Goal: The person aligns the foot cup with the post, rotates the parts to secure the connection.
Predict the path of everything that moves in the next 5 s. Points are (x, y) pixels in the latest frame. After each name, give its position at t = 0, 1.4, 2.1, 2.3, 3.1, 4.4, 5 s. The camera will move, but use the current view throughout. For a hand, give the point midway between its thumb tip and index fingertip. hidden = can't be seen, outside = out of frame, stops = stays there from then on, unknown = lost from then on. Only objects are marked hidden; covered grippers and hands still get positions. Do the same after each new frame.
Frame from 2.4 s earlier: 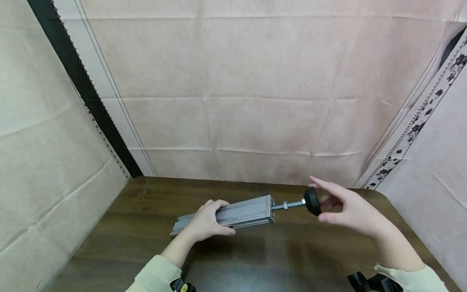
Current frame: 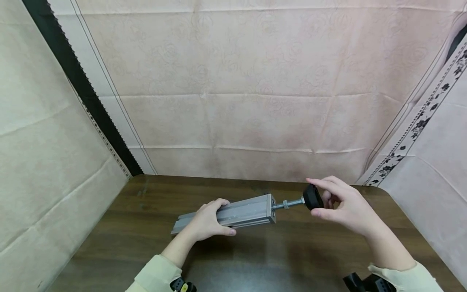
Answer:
black foot cup with threaded stem: (308, 199) (309, 203) (310, 206) stops
right hand: (308, 197) (311, 203) (312, 207) (311, 202) (315, 207) (316, 212) (315, 207)

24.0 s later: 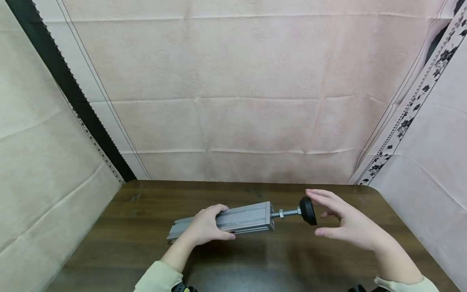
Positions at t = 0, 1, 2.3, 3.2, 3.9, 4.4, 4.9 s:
right hand: (309, 213) (310, 213) (306, 208) (307, 214) (306, 207) (306, 211) (303, 205)

